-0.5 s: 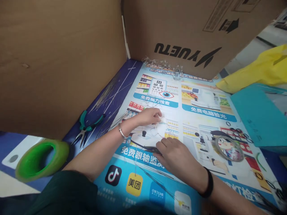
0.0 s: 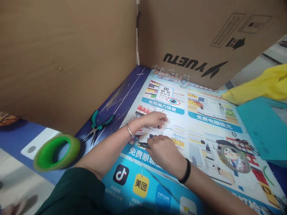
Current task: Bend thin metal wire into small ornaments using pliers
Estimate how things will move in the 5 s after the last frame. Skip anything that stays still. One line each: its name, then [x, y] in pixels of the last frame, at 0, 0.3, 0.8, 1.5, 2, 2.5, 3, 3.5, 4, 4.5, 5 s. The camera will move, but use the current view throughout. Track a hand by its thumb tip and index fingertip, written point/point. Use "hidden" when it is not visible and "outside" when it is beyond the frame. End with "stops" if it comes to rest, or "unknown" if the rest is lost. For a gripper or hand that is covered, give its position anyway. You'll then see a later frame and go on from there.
dark needle-nose pliers: [147, 145] [148, 145] [148, 145] [193, 139] [197, 137] [195, 136] [196, 137] [194, 135] [189, 131] [190, 133] [186, 133]
thin metal wire piece: [161, 131] [161, 131] [163, 131] [173, 131] [180, 130] [178, 134] [180, 134] [181, 133] [180, 131] [180, 131] [180, 134]
left hand: [164, 123]/[167, 124] [163, 123]/[167, 124] [165, 125]/[167, 124] [165, 130]/[167, 130] [171, 128]/[171, 131] [172, 136]/[169, 136] [174, 136]/[172, 136] [174, 136]/[173, 138] [174, 135]/[174, 137] [175, 130]/[173, 132] [178, 131]/[176, 132]
right hand: [150, 146]/[152, 146] [152, 146]/[154, 146] [150, 147]/[154, 147] [192, 139]/[196, 144] [196, 136]/[200, 142] [194, 137]/[198, 142] [196, 138]/[199, 142] [193, 135]/[197, 140] [188, 131]/[191, 137] [189, 135]/[194, 138] [183, 133]/[187, 138]

